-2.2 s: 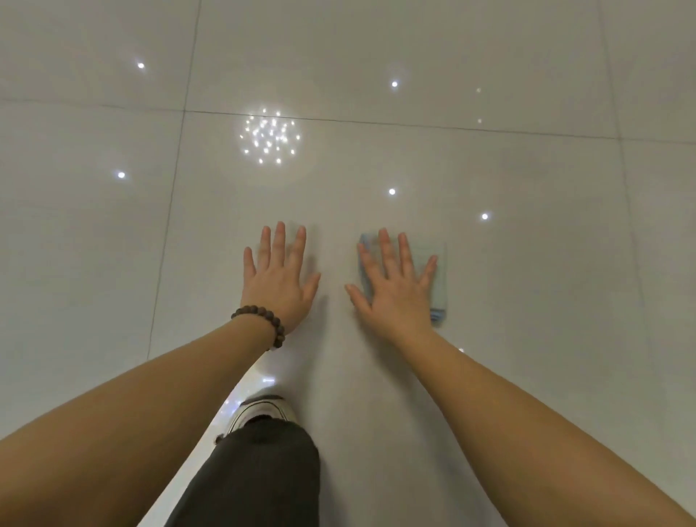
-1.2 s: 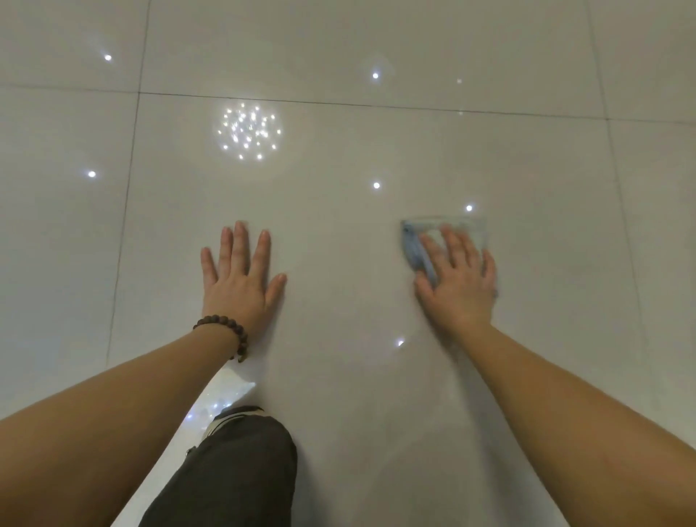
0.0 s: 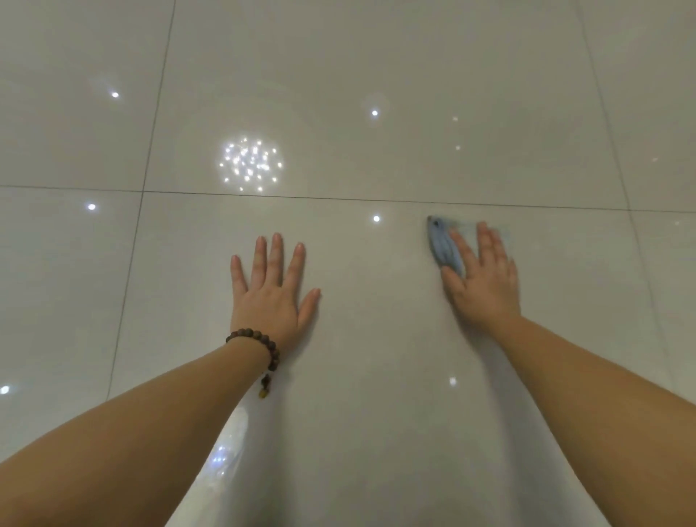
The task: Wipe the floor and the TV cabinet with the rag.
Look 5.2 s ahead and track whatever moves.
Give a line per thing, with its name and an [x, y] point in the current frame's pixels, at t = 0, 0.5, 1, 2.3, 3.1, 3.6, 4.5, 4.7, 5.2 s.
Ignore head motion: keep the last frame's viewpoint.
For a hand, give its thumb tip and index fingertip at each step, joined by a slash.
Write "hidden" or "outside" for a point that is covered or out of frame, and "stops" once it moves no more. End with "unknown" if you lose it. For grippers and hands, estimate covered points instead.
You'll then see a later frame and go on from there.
folded light blue rag: [470, 250] [346, 271] [409, 242] [544, 163] [443, 141] [434, 96] [464, 101] [377, 93] [340, 70]
left hand: [314, 286]/[294, 242] [310, 279]/[291, 240] [304, 183]/[278, 151] [302, 179]/[281, 145] [386, 143]/[354, 109] [387, 140]/[353, 109] [253, 160]/[214, 130] [206, 188]/[162, 167] [206, 187]/[161, 165]
right hand: [447, 270]/[456, 232] [332, 296]/[329, 256] [390, 271]/[393, 229] [512, 159]/[537, 145] [420, 161]/[420, 130] [413, 117]/[413, 86] [458, 116]/[462, 98] [374, 112]/[375, 86] [322, 83]/[333, 65]

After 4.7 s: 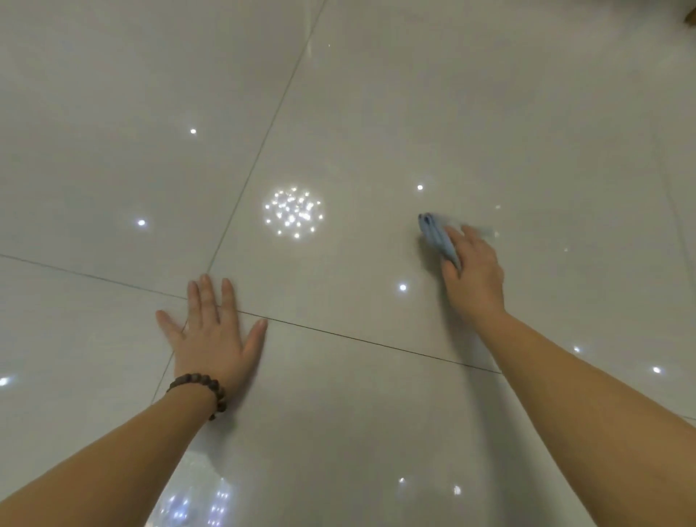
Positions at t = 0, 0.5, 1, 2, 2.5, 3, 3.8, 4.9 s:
folded light blue rag: [451, 241] [417, 209] [316, 180] [275, 220] [289, 251] [360, 256] [203, 330] [462, 395]
left hand: [258, 317]/[221, 279] [259, 314]/[220, 278] [261, 317]/[227, 288] [259, 313]/[222, 279] [263, 330]/[214, 285] [201, 404]/[123, 379] [195, 409]/[115, 379] [189, 424]/[118, 382]
right hand: [445, 259]/[450, 232] [396, 220]/[409, 200] [309, 189]/[310, 170] [272, 243]/[257, 219] [278, 268]/[272, 237] [334, 270]/[348, 241] [181, 367]/[188, 332] [440, 417]/[462, 385]

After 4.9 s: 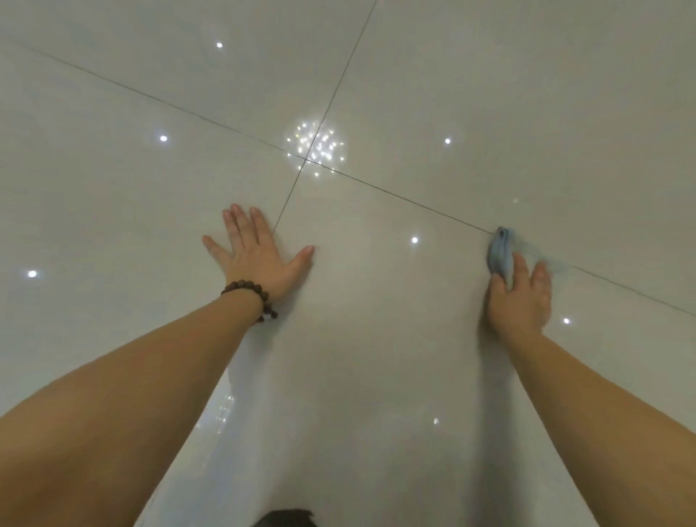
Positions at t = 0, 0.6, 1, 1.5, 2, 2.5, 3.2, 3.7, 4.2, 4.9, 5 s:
folded light blue rag: [520, 264] [212, 314] [330, 253] [390, 280] [494, 349] outside outside outside [558, 514] outside outside
left hand: [311, 246]/[249, 210] [240, 402]/[144, 382] [248, 410]/[142, 380] [231, 424]/[145, 393] [419, 467]/[372, 373] [503, 513]/[507, 395] outside/[484, 430] outside/[488, 435] outside/[494, 438] outside outside
right hand: [499, 278]/[519, 259] [231, 349]/[208, 321] [302, 275]/[315, 244] [370, 309]/[378, 279] [487, 386]/[482, 346] [690, 484]/outside [672, 461]/outside outside outside/[541, 508] outside outside

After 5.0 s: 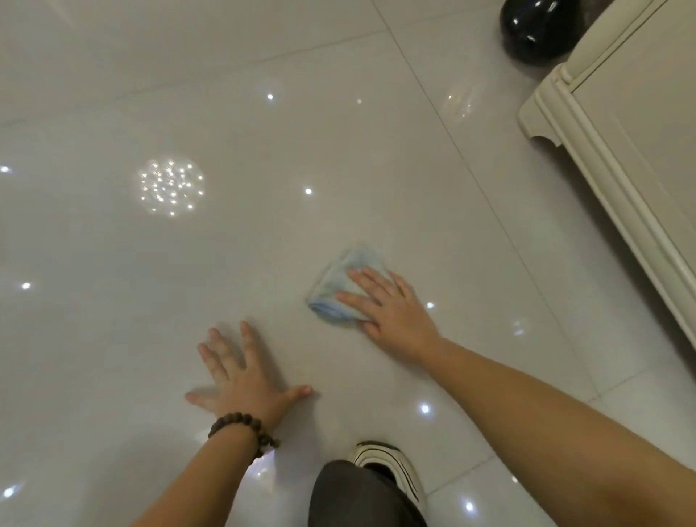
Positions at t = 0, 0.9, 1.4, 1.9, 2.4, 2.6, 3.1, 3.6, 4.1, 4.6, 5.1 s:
folded light blue rag: [351, 287] [574, 359] [286, 322] [128, 349] [57, 275] [7, 374] outside outside outside outside outside
left hand: [319, 381]/[238, 320] [317, 407]/[249, 333] [219, 410]/[139, 379] [131, 464]/[13, 469] [136, 462]/[19, 470] [134, 465]/[18, 471] [128, 464]/[11, 473] [121, 481]/[8, 487] outside outside outside
right hand: [363, 322]/[346, 295] [546, 370]/[568, 349] [301, 357]/[284, 331] [136, 388]/[125, 362] [51, 305]/[48, 275] [32, 382]/[22, 370] outside [8, 423]/outside outside outside outside

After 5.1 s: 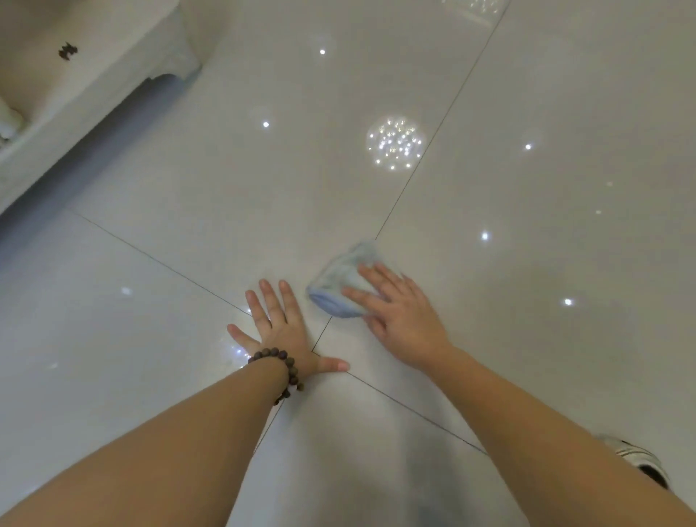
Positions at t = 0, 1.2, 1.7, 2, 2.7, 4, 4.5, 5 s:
folded light blue rag: [351, 283] [645, 468] outside outside outside outside outside outside
left hand: [357, 364]/[276, 281] [533, 461]/[514, 372] outside/[609, 489] outside/[613, 489] outside/[611, 486] outside/[609, 497] outside/[612, 503] outside
right hand: [369, 313]/[352, 288] [634, 502]/[641, 448] outside outside outside/[695, 486] outside outside outside

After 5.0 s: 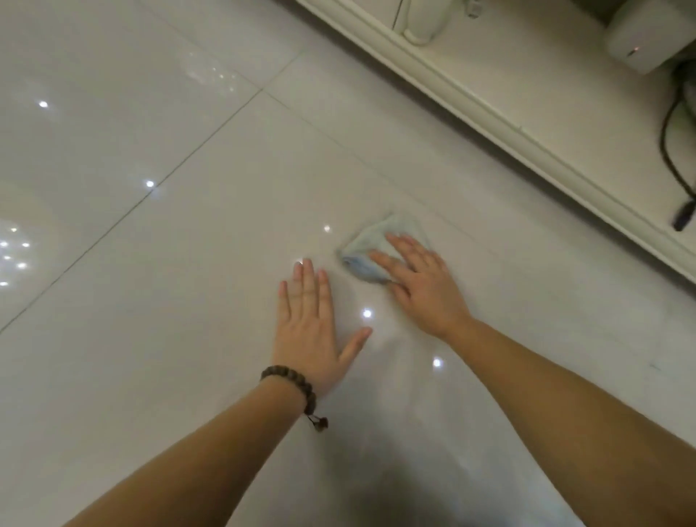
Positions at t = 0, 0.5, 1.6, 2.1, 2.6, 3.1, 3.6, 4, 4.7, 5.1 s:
folded light blue rag: [384, 250] [444, 317] [431, 235] [458, 185] [485, 181] [488, 210] [515, 274] [417, 271] [134, 424] outside
left hand: [367, 321]/[317, 269] [383, 331]/[340, 284] [385, 330]/[340, 282] [383, 331]/[338, 285] [382, 331]/[338, 286] [383, 331]/[339, 285] [385, 326]/[339, 278] [246, 406]/[181, 375] outside outside
right hand: [389, 283]/[375, 256] [453, 349]/[437, 319] [419, 264]/[414, 231] [439, 199]/[443, 170] [460, 191]/[470, 167] [465, 224]/[473, 198] [497, 297]/[503, 270] [391, 298]/[398, 262] [163, 454]/[139, 417] outside

